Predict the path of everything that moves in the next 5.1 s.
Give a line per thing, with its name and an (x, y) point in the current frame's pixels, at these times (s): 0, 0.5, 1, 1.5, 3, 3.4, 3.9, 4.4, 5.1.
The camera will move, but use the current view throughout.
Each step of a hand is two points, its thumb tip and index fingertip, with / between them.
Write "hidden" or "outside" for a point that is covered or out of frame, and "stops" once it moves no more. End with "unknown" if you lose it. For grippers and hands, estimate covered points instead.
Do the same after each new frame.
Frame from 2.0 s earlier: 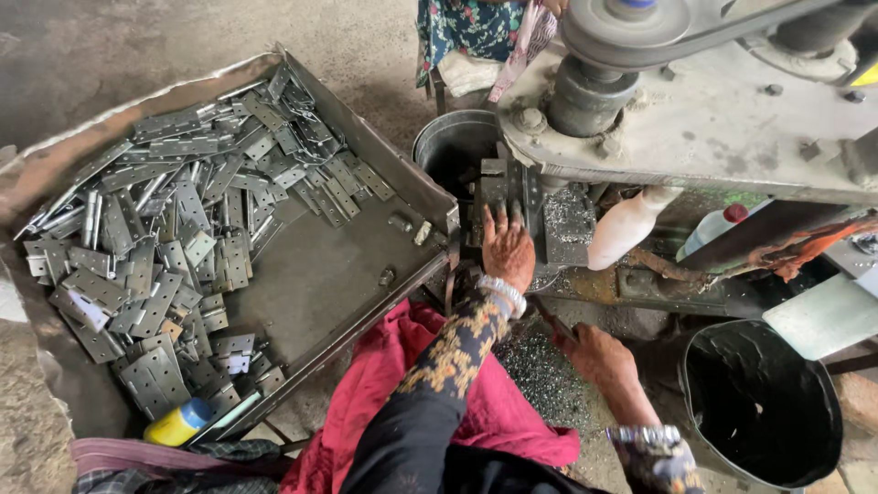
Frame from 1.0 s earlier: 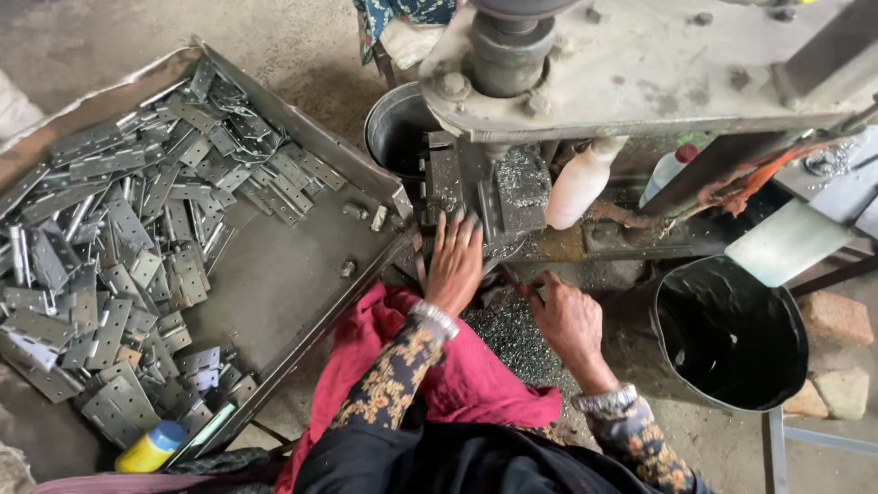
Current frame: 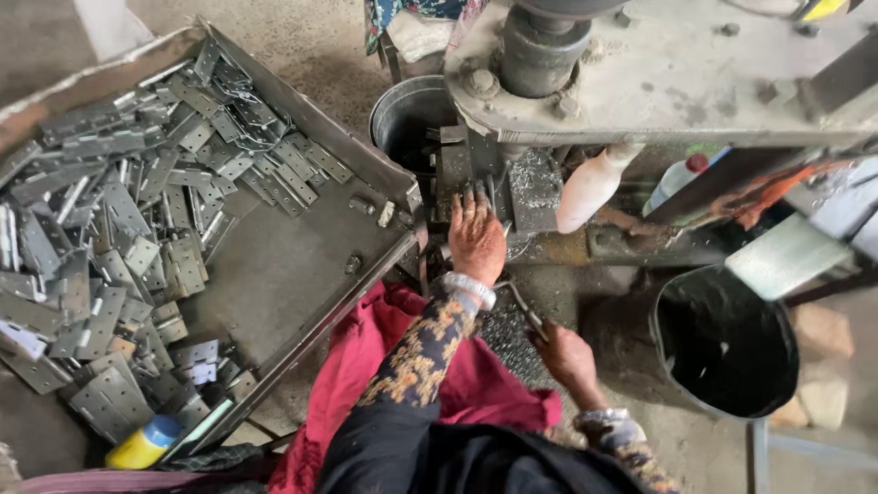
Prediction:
bent metal pipe lever: (530, 316) (528, 313) (525, 293) (528, 283) (540, 269) (528, 259) (540, 259) (540, 259) (527, 281)
steel hinge with holes: (481, 170) (474, 168) (477, 160) (461, 141) hidden hidden hidden hidden hidden
steel hinge with holes: hidden hidden hidden hidden hidden (301, 226) (407, 259) (463, 259) (481, 195)
left hand: (507, 219)/(485, 194) (500, 204)/(490, 188) (496, 189)/(487, 158) (483, 173)/(477, 148) (291, 172)/(259, 168) (291, 229)/(289, 227) (410, 275)/(403, 260) (456, 263)/(445, 240) (496, 221)/(489, 214)
right hand: (523, 321)/(540, 315) (522, 320)/(543, 328) (522, 313)/(548, 324) (553, 302)/(566, 283) (584, 263)/(591, 261) (558, 253)/(571, 258) (449, 308)/(459, 261) (478, 276)/(477, 261) (541, 294)/(554, 295)

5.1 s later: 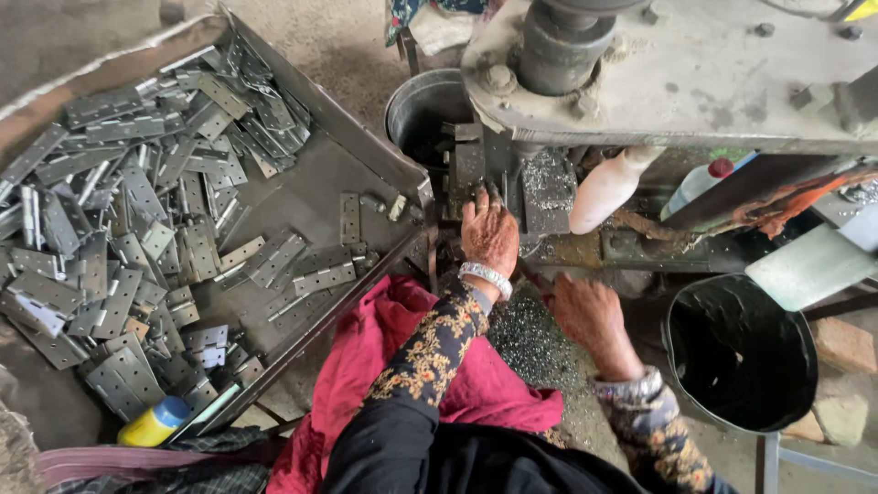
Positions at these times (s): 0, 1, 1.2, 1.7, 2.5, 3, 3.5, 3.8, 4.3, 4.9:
bent metal pipe lever: (536, 281) (541, 313) (539, 292) (540, 315) (542, 288) (537, 301) (538, 310) (536, 290) (538, 313) (528, 278)
steel hinge with holes: (494, 192) (489, 175) (492, 164) (495, 153) (501, 168) (497, 183) (491, 171) (490, 163) (494, 154) hidden
left hand: (508, 219)/(501, 211) (509, 203)/(503, 176) (506, 194)/(499, 181) (506, 180)/(500, 166) (526, 205)/(505, 188) (514, 216)/(506, 210) (519, 200)/(500, 179) (510, 189)/(499, 183) (510, 186)/(498, 171) (359, 211)/(325, 189)
right hand: (550, 295)/(563, 296) (536, 307)/(553, 315) (539, 314)/(561, 329) (535, 318)/(550, 321) (547, 290)/(559, 282) (537, 314)/(559, 313) (533, 315)/(551, 324) (536, 313)/(556, 320) (538, 314)/(553, 323) (556, 272)/(567, 266)

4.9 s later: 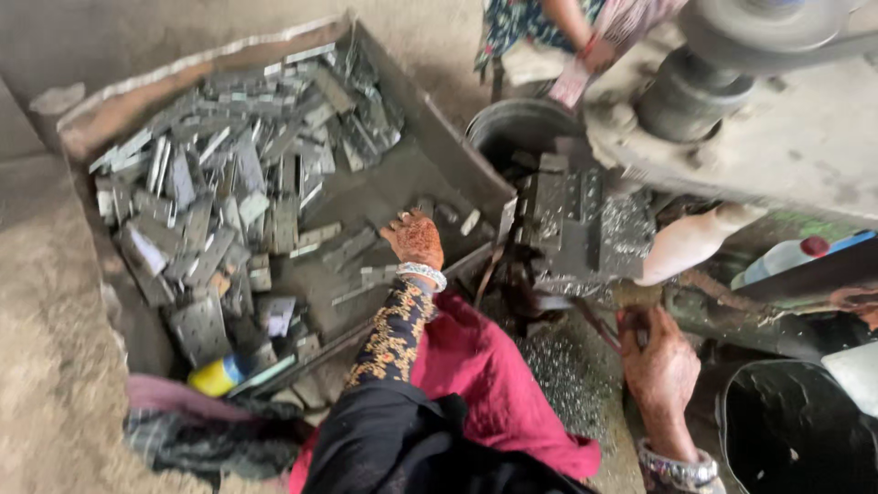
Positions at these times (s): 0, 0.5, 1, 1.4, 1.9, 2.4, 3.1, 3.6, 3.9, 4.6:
bent metal pipe lever: (593, 318) (592, 313) (631, 315) stops
steel hinge with holes: (423, 214) (402, 210) (532, 287) (549, 296) (569, 275) (568, 287) (865, 257) (763, 276) (617, 305) (601, 306)
left hand: (433, 221)/(407, 194) (410, 204)/(387, 210) (547, 288)/(538, 264) (558, 274)/(560, 264) (568, 261)/(555, 256) (552, 276)/(557, 289) (527, 306)/(536, 293) (568, 297)/(576, 281) (607, 316)/(613, 294) (597, 342)/(594, 300)
right hand: (622, 318)/(633, 315) (604, 315)/(616, 311) (526, 325)/(545, 284) (556, 295)/(552, 278) (581, 279)/(566, 264) (584, 303)/(570, 268) (804, 270)/(815, 249) (736, 301)/(720, 269) (602, 338)/(592, 328) (585, 348)/(594, 329)

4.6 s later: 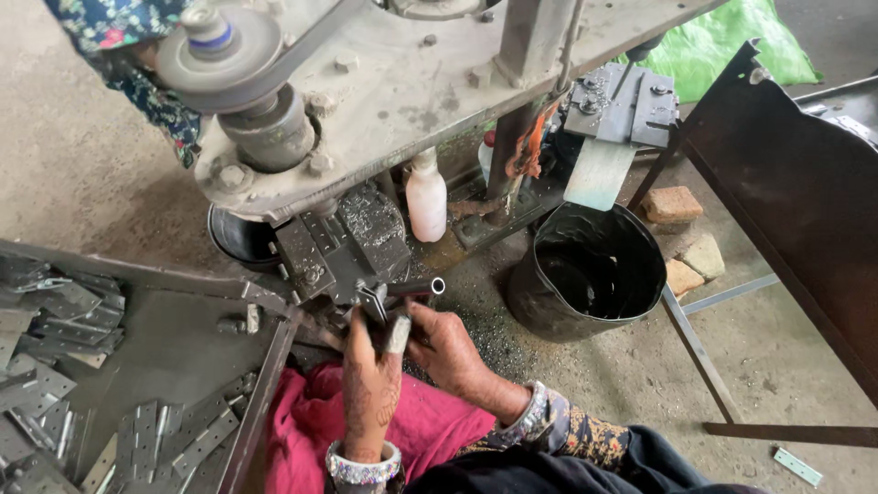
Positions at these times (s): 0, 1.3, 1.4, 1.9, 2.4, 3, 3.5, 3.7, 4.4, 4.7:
bent metal pipe lever: (407, 288) (407, 288) (407, 288) (407, 288) (407, 288) (427, 310) (425, 316) (435, 327) stops
steel hinge with holes: (375, 303) (378, 313) (379, 312) (388, 334) (387, 319) (331, 264) (320, 249) (314, 244) (314, 234) (310, 231)
left hand: (395, 330)/(374, 299) (389, 323)/(378, 316) (392, 324)/(378, 313) (372, 334)/(379, 337) (395, 358)/(380, 316) (375, 288)/(345, 271) (368, 268)/(335, 259) (365, 264)/(335, 253) (353, 263)/(340, 252) (347, 256)/(337, 243)
right hand: (398, 339)/(393, 319) (404, 339)/(394, 327) (405, 341)/(394, 328) (420, 329)/(406, 331) (412, 315)/(401, 313) (448, 317)/(455, 310) (437, 327)/(450, 313) (441, 345)/(461, 337) (441, 338)/(462, 331) (443, 336)/(461, 331)

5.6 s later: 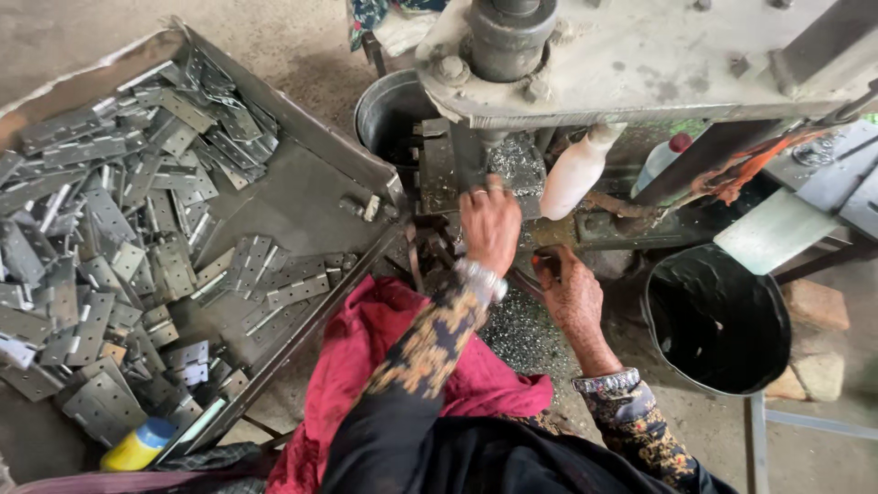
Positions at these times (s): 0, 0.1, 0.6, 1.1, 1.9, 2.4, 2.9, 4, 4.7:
bent metal pipe lever: (528, 279) (524, 275) (519, 269) (532, 302) (521, 298) (520, 299) (516, 294) (511, 267) (522, 271)
steel hinge with holes: (471, 165) (470, 165) (471, 186) (462, 186) (467, 178) (466, 179) (459, 161) hidden hidden
steel hinge with holes: (298, 291) (298, 291) (298, 291) (298, 291) (298, 291) (298, 291) (298, 291) (311, 262) (463, 183)
left hand: (502, 216)/(501, 199) (504, 207)/(492, 197) (489, 213)/(474, 201) (481, 231)/(471, 213) (479, 214)/(473, 197) (483, 220)/(471, 199) (477, 200)/(469, 177) (305, 265)/(305, 264) (483, 218)/(477, 203)
right hand: (537, 266)/(547, 252) (532, 271)/(548, 254) (520, 282)/(544, 267) (521, 309)/(537, 319) (516, 310)/(540, 318) (518, 304)/(537, 304) (512, 304)/(535, 311) (534, 253)/(547, 247) (525, 271)/(540, 252)

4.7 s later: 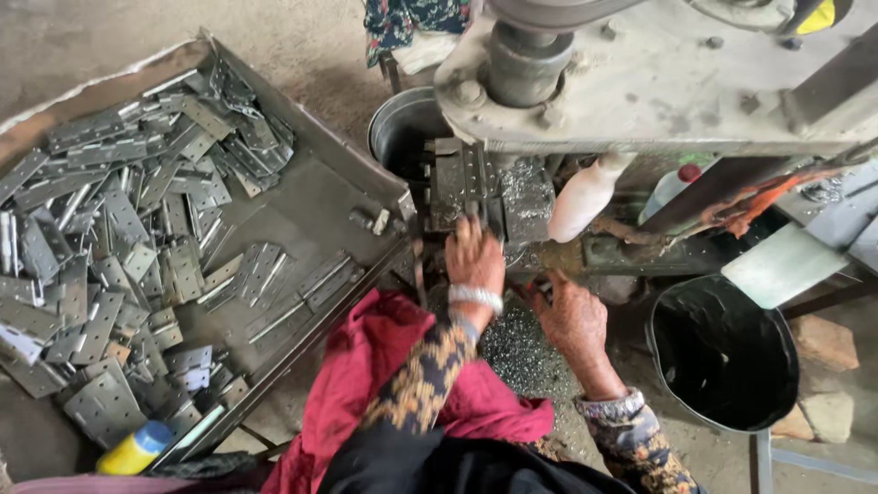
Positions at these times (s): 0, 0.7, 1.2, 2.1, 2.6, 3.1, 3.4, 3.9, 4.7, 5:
bent metal pipe lever: (528, 292) (526, 312) (519, 301) (525, 317) (513, 292) (517, 317) (525, 299) (522, 288) (523, 324) (516, 302)
steel hinge with holes: (473, 203) (474, 192) (474, 184) (471, 169) (477, 212) (471, 174) (488, 232) (470, 209) (476, 195) (476, 186)
left hand: (492, 238)/(487, 223) (493, 238)/(480, 221) (491, 225)/(479, 213) (488, 198)/(480, 178) (495, 239)/(482, 205) (483, 202)/(477, 179) (485, 261)/(477, 243) (497, 241)/(485, 220) (495, 230)/(478, 200) (494, 216)/(481, 197)
right hand: (532, 293)/(547, 275) (522, 324)/(541, 328) (519, 319)/(543, 327) (515, 324)/(537, 333) (514, 299)/(532, 282) (512, 333)/(533, 334) (540, 283)/(552, 269) (526, 291)/(546, 270) (518, 325)/(539, 328) (516, 320)/(539, 324)

